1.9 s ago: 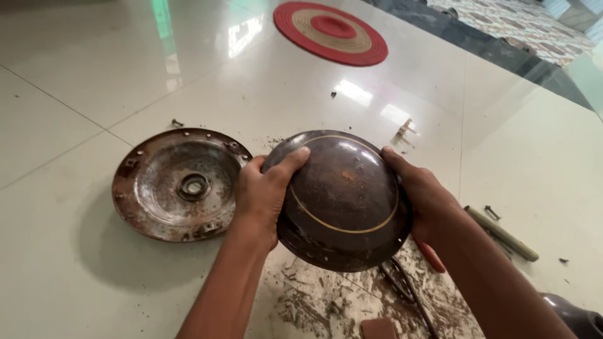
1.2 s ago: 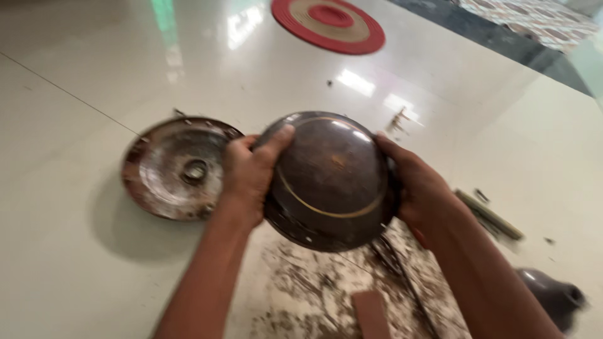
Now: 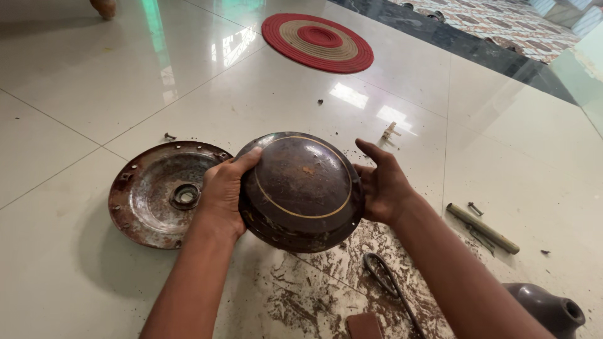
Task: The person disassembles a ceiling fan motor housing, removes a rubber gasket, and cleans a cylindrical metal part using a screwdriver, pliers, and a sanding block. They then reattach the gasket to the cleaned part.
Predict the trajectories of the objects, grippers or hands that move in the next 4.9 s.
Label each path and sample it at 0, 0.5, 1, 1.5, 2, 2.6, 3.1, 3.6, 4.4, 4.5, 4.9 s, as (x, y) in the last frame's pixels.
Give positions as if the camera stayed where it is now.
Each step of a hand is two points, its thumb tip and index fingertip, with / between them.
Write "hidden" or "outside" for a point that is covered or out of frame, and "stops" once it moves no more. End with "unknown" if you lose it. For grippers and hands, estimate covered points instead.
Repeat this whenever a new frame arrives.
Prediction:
dark brown fan motor housing with stator and shaft: (300, 192) (302, 192) (286, 176) (300, 183) (308, 195) (301, 191) (221, 178) (289, 148) (301, 154) stops
brass-coloured metal tube: (482, 228) (482, 228) (482, 228) (482, 228) (482, 228) (482, 228) (482, 228) (482, 228) (482, 228) (463, 223) (380, 200)
left hand: (257, 150)/(262, 159) (256, 149)/(264, 155) (222, 149)/(241, 155) (263, 148)/(262, 161) (275, 151)/(264, 185) (255, 150)/(258, 178) (117, 156)/(180, 142) (203, 157)/(187, 168) (179, 204)/(123, 189) (176, 198)/(122, 185) (226, 178)/(204, 179)
right hand: (362, 143)/(337, 169) (373, 165)/(332, 186) (349, 149)/(343, 162) (346, 159)/(339, 178) (358, 169)/(344, 182) (351, 171)/(336, 193) (242, 213)/(260, 185) (294, 171)/(297, 157) (426, 201)/(419, 188) (465, 231)/(468, 206) (382, 213)/(380, 215)

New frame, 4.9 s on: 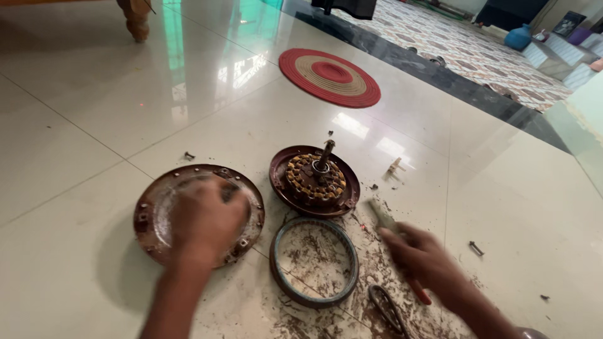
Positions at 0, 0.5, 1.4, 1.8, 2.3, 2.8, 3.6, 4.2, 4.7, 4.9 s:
brass-coloured metal tube: (394, 231) (267, 241) (264, 257) (277, 245) (309, 223) (293, 208) (301, 257) (273, 251) (283, 231) (290, 235)
reddish-brown sanding block: hidden hidden (360, 287) (317, 240) (324, 246) (333, 253) stops
left hand: (245, 199)/(223, 197) (247, 223)/(251, 225) (256, 221)/(271, 224) (268, 221)/(285, 232) (296, 232)/(310, 264) (284, 216)/(292, 247) (294, 273)/(289, 275) (260, 210)/(261, 226) (268, 203)/(269, 217) (282, 204)/(282, 207)
right hand: (390, 242)/(387, 243) (341, 264)/(341, 254) (352, 278)/(356, 267) (302, 257)/(324, 212) (314, 202)/(296, 220) (312, 214)/(298, 218) (321, 217)/(310, 224) (262, 280)/(269, 286) (274, 257)/(284, 259) (270, 273)/(279, 272)

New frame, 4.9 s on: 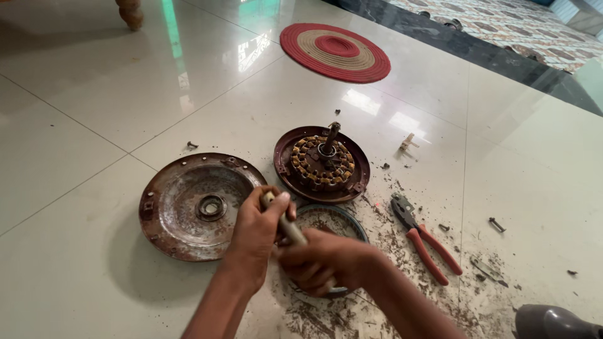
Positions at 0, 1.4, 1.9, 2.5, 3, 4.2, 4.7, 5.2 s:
brass-coloured metal tube: (289, 228) (261, 233) (277, 203) (258, 216) (264, 206) (293, 200) (289, 217) (277, 228)
left hand: (287, 191)/(288, 193) (203, 183)/(239, 201) (254, 167)/(266, 177) (221, 148)/(243, 180) (243, 180)/(262, 194) (288, 205)/(293, 205) (288, 200)/(282, 197) (270, 186)/(281, 187)
right hand: (279, 261)/(288, 259) (279, 256)/(289, 260) (282, 233)/(293, 219) (274, 229)/(271, 256) (287, 219)/(283, 241) (303, 233)/(287, 248) (305, 248)/(301, 263) (283, 260)/(290, 258)

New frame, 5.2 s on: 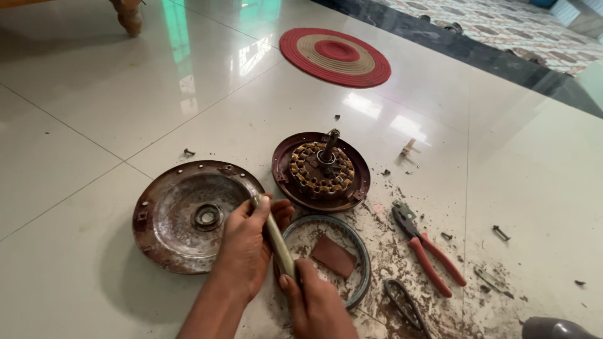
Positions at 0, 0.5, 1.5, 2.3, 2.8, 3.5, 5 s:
brass-coloured metal tube: (276, 239) (317, 230) (271, 237) (266, 244) (234, 229) (237, 226) (256, 214)
left hand: (269, 196)/(281, 196) (291, 212)/(317, 219) (247, 204)/(257, 215) (239, 202)/(250, 214) (222, 213)/(234, 220) (221, 205)/(235, 214) (249, 210)/(252, 216)
right hand: (283, 272)/(290, 269) (328, 243)/(329, 234) (301, 309)/(301, 250) (306, 313)/(288, 295) (392, 295)/(404, 278) (468, 254)/(458, 240) (379, 213)/(385, 192)

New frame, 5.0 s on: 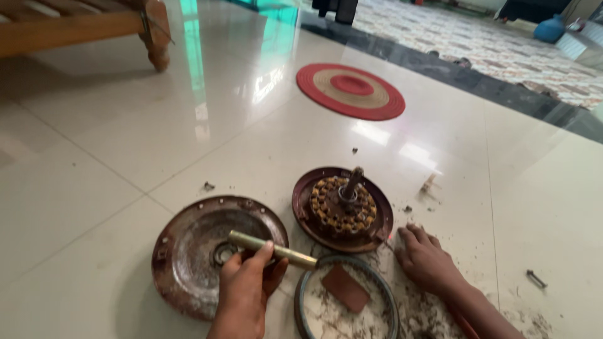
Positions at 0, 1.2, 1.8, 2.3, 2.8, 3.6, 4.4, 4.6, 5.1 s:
brass-coloured metal tube: (272, 250) (269, 249) (270, 231) (277, 232) (267, 224) (271, 228) (273, 235) (260, 231) (262, 230)
yellow-handled screwdriver: hidden hidden (343, 278) (325, 253) (322, 273) (321, 275) (312, 267) (315, 270) (310, 274)
left hand: (265, 246)/(268, 252) (256, 244)/(261, 249) (260, 230)/(267, 216) (288, 230)/(274, 213) (275, 223)/(238, 215) (280, 229)/(278, 230) (280, 234)/(287, 245) (266, 228)/(273, 238) (259, 226)/(265, 231)
right hand: (398, 250)/(403, 227) (381, 321)/(392, 337) (346, 243)/(337, 234) (319, 260)/(318, 254) (337, 290)/(330, 277) (322, 289)/(327, 269) (311, 270)/(315, 270) (327, 279)/(328, 282) (311, 285)/(319, 282)

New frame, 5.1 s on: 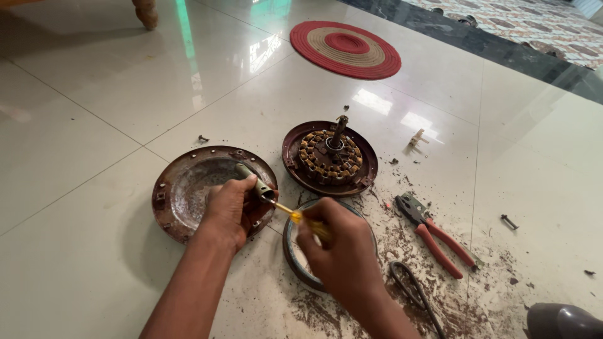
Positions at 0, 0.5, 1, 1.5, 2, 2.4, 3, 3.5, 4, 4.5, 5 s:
brass-coloured metal tube: (255, 183) (251, 174) (263, 179) (277, 184) (273, 190) (277, 190) (280, 185) (280, 182) (276, 178) (274, 189) (289, 198)
yellow-handled screwdriver: (299, 218) (300, 207) (297, 220) (301, 222) (305, 224) (301, 226) (299, 225) (310, 221) (389, 230) (385, 224) (385, 224)
dark iron rod with loop end: (421, 300) (421, 300) (421, 300) (421, 300) (421, 300) (421, 300) (421, 300) (421, 300) (421, 300) (411, 293) (432, 237)
left hand: (253, 179)/(258, 184) (261, 177)/(264, 182) (271, 176)/(276, 179) (277, 185)/(283, 190) (279, 190)/(284, 196) (283, 190)/(288, 195) (285, 186)/(288, 190) (280, 180)/(288, 186) (270, 165)/(269, 156) (280, 169)/(287, 169) (295, 174)/(298, 179)
right hand: (299, 227)/(308, 224) (288, 202)/(297, 208) (297, 219)/(300, 222) (305, 215)/(311, 215) (310, 234)/(313, 234) (309, 224)/(313, 235) (302, 235)/(306, 241) (308, 232)/(313, 236) (394, 236)/(402, 227) (417, 310)/(414, 285) (429, 245)/(431, 241)

